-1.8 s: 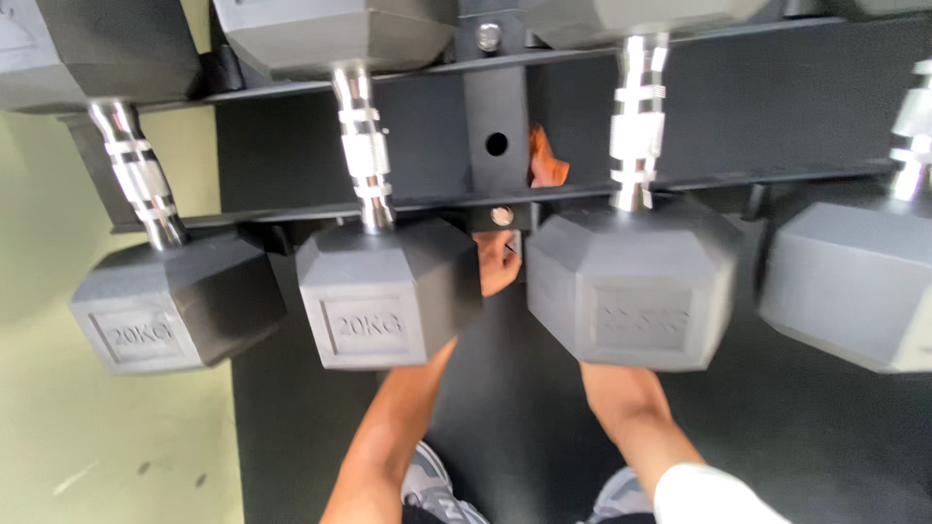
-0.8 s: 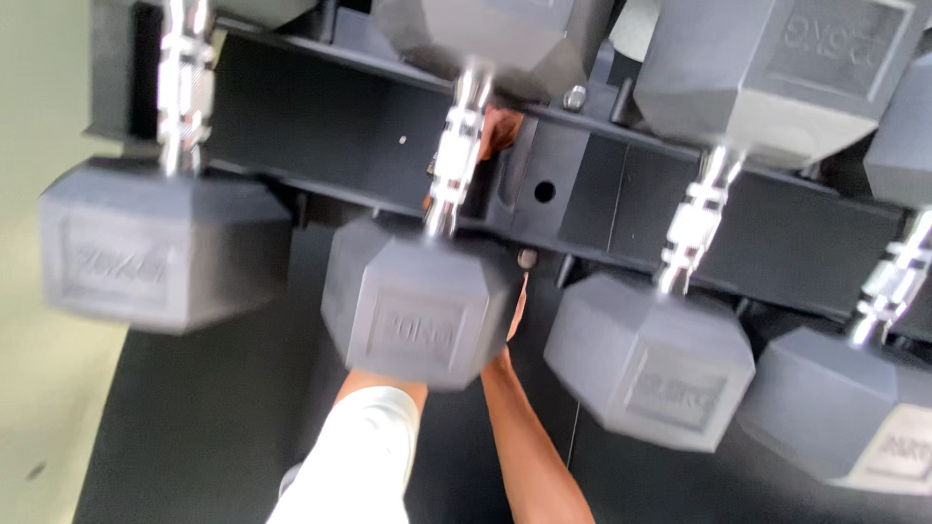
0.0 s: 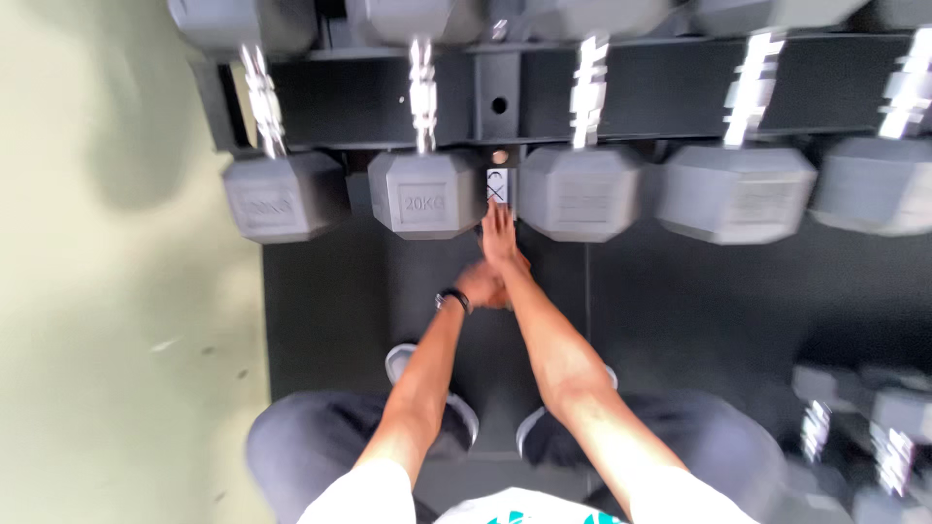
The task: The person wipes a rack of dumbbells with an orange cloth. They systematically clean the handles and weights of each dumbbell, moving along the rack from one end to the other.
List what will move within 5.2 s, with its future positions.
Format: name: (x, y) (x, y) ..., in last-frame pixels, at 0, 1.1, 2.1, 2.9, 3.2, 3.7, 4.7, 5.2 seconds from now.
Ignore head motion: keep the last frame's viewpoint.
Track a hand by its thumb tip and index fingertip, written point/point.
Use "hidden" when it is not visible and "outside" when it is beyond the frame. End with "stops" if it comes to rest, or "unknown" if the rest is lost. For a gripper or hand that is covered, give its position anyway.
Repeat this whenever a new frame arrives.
orange cloth: (510, 288) outside outside outside outside outside outside (819, 495)
black hex dumbbell: hidden hidden hidden hidden hidden (817, 453) outside outside
left hand: (507, 301)/(517, 281) outside outside outside outside (821, 460)/(797, 446) (906, 521)/(858, 519) (727, 455)/(708, 481)
right hand: (489, 211)/(502, 195) outside outside outside outside outside outside (826, 442)/(781, 408)

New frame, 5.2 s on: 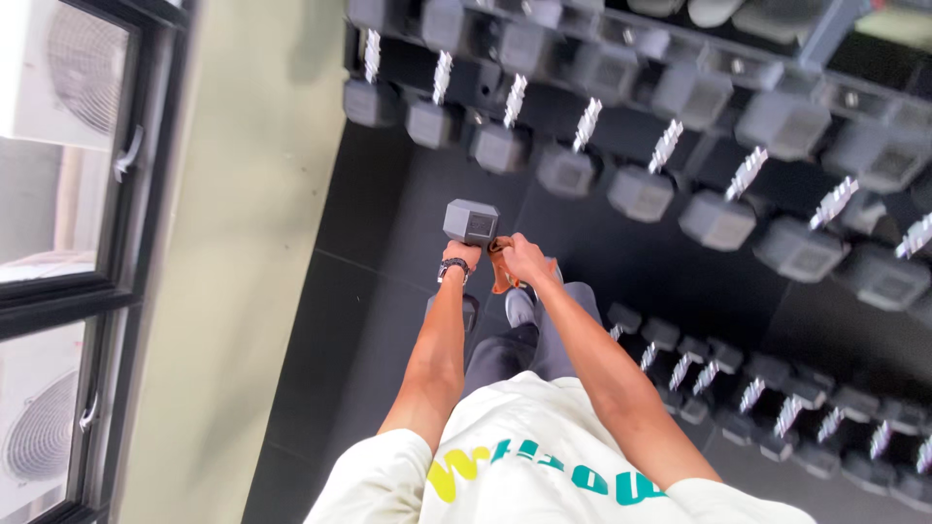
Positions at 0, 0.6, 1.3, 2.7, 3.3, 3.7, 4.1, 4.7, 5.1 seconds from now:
orange cloth: (505, 268) (453, 108) (380, 22) outside (450, 119) (526, 273) (565, 350) (586, 358) (570, 356)
black hex dumbbell: (462, 262) (362, 88) outside outside outside stops
black hex dumbbell: hidden hidden hidden hidden (608, 335) (608, 335) (608, 335) (608, 335) (579, 315)
left hand: (480, 243)/(475, 254) (387, 68)/(378, 75) outside outside outside (545, 269)/(557, 264) (571, 350)/(574, 346) (592, 331)/(595, 331) (575, 318)/(574, 317)
right hand: (509, 247)/(511, 242) (458, 89)/(453, 92) outside outside (464, 105)/(475, 101) (547, 276)/(555, 267) (575, 373)/(574, 357) (591, 363)/(588, 358) (572, 359)/(568, 355)

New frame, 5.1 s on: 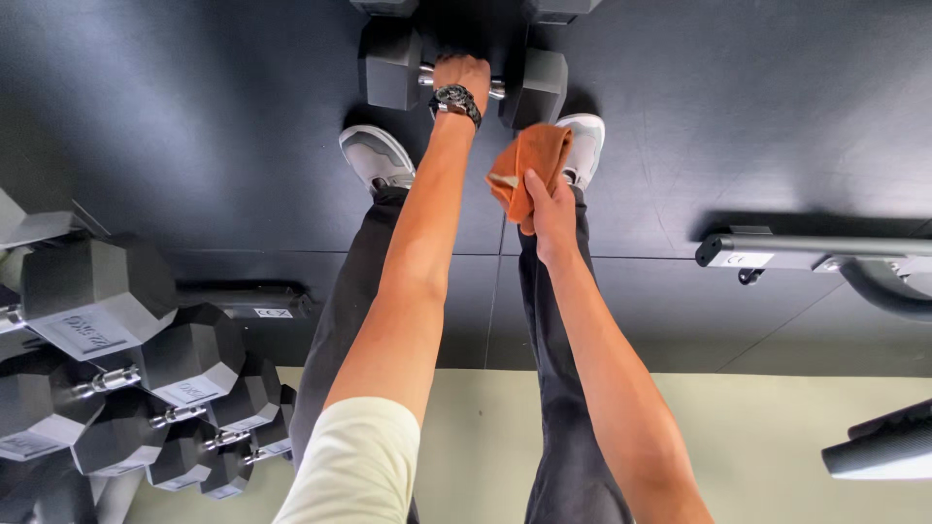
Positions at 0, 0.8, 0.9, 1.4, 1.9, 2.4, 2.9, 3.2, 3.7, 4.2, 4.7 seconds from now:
orange cloth: (527, 169) outside outside outside outside outside outside outside outside outside outside
black hex dumbbell: (463, 80) (389, 440) (379, 450) outside outside outside outside outside outside stops
left hand: (475, 73)/(478, 68) (411, 389)/(407, 367) (408, 400)/(406, 378) (378, 509)/(385, 514) outside/(204, 520) (93, 509)/(116, 488) (83, 523)/(105, 493) (90, 514)/(108, 483) (123, 523)/(119, 513) outside outside
right hand: (532, 172)/(528, 165) outside outside outside outside outside outside outside outside outside outside

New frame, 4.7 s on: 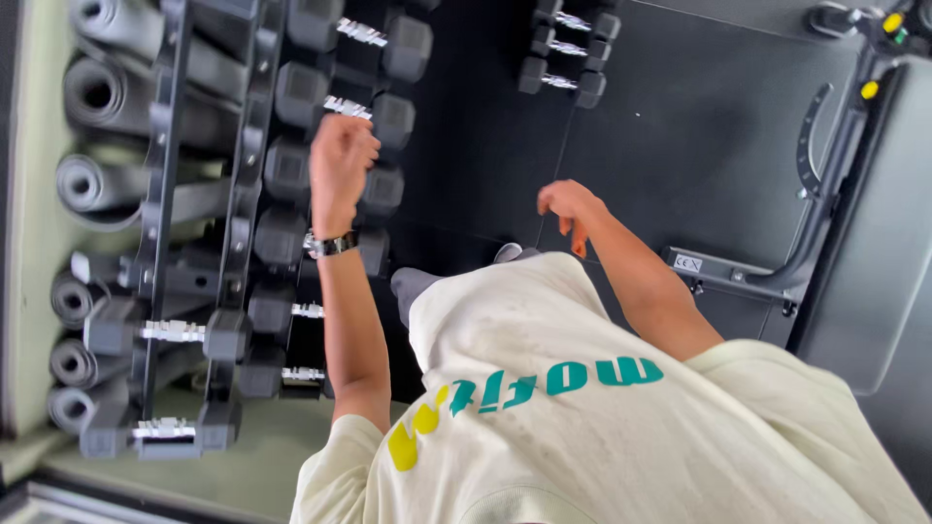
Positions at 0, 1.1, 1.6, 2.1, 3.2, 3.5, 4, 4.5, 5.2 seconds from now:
orange cloth: (578, 236) (607, 38) outside (638, 3) (450, 216) (369, 285) (332, 257) (276, 318) (187, 403)
small black hex dumbbell: (568, 48) (568, 48) (558, 94) (568, 72) (414, 322) (261, 402) (182, 373) (180, 365) (139, 385)
black hex dumbbell: hidden hidden hidden outside (412, 209) (329, 283) (278, 254) (221, 322) (116, 416)
left hand: (360, 131)/(364, 129) (573, 68)/(572, 68) (565, 99)/(564, 105) (569, 74)/(566, 78) (406, 313)/(416, 315) (266, 383)/(283, 380) (184, 360)/(198, 362) (179, 339)/(205, 342) (166, 399)/(182, 395)
right hand: (558, 210)/(540, 213) (619, 34)/(609, 32) outside outside (407, 229)/(410, 232) (340, 287)/(346, 288) (296, 257)/(303, 257) (242, 311)/(251, 309) (143, 401)/(153, 396)

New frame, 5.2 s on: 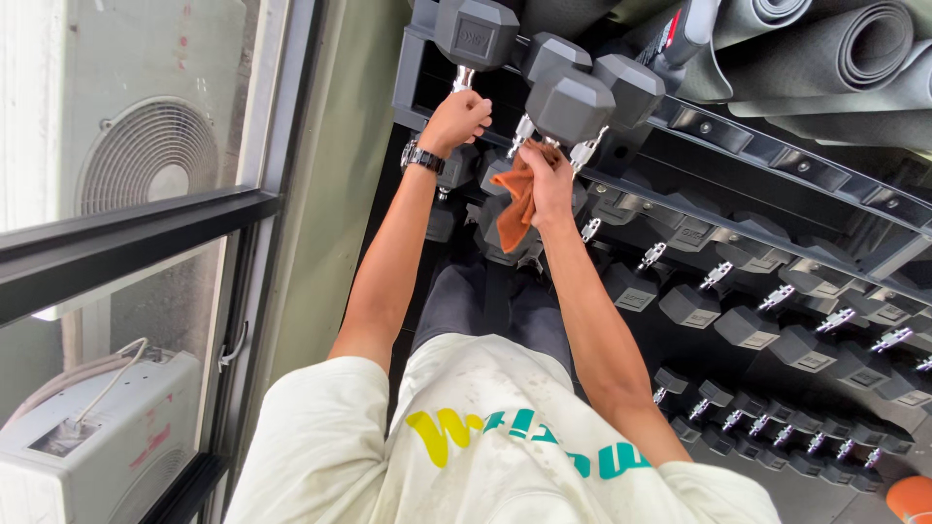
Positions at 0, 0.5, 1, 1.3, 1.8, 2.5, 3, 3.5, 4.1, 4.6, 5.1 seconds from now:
orange cloth: (514, 201) (487, 148) (560, 251) (596, 305) (593, 463) (630, 459) (645, 415) (629, 398) (714, 478) (632, 452) (625, 364)
black hex dumbbell: (540, 164) (509, 105) (509, 118) stops
black hex dumbbell: hidden hidden (663, 395) (663, 395) (663, 395) (663, 395) (663, 395) (618, 378) (634, 393) (613, 413) (600, 308)
left hand: (488, 103)/(486, 116) (473, 104)/(472, 109) (555, 170)/(562, 158) (613, 293)/(605, 287) (615, 469)/(609, 451) (642, 453)/(641, 445) (659, 400)/(660, 399) (618, 371)/(619, 368) (636, 404)/(633, 393) (637, 416)/(620, 408) (625, 299)/(602, 298)
right hand: (527, 148)/(524, 147) (491, 90)/(501, 98) (583, 225)/(583, 219) (619, 307)/(624, 290) (608, 487)/(611, 473) (645, 486)/(638, 472) (653, 423)/(648, 414) (639, 400)/(631, 392) (706, 479)/(719, 483) (644, 439)/(652, 429) (626, 337)/(617, 324)

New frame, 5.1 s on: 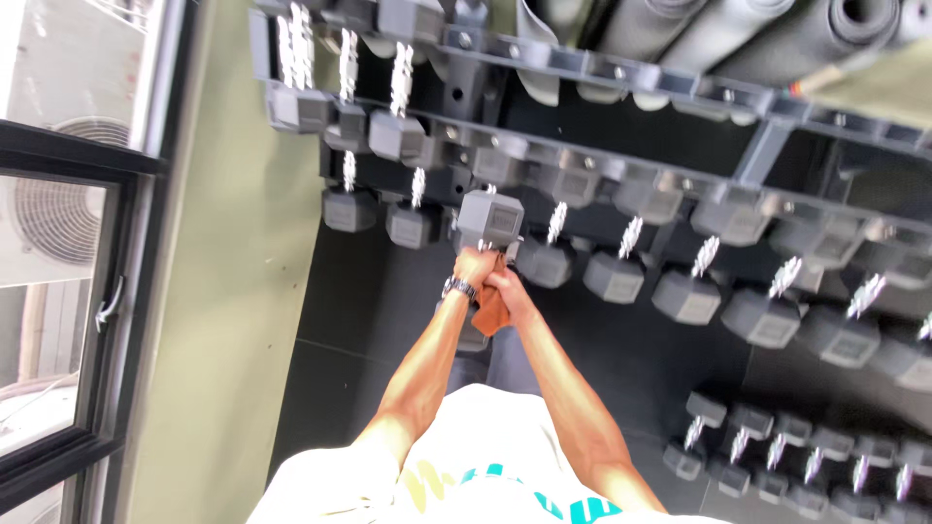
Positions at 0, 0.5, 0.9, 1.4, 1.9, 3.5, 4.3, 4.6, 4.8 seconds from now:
orange cloth: (491, 309) (512, 156) (552, 32) (513, 21) (522, 24) (557, 28) (505, 65) (533, 16) (523, 15)
black hex dumbbell: (479, 269) (507, 129) (498, 130) (511, 117) (517, 115) (506, 128) (502, 125) (502, 128) (500, 119)
left hand: (495, 252)/(482, 260) (524, 105)/(517, 124) (515, 110)/(505, 122) (524, 99)/(507, 100) (527, 96)/(506, 95) (518, 105)/(504, 105) (521, 108)/(510, 96) (519, 112)/(508, 100) (523, 104)/(509, 101)
right hand: (484, 277)/(478, 269) (507, 127)/(503, 119) (551, 32)/(566, 3) (511, 46)/(502, 3) (521, 47)/(512, 7) (486, 30)/(495, 38) (512, 62)/(526, 34) (488, 31)/(482, 10) (470, 30)/(458, 17)

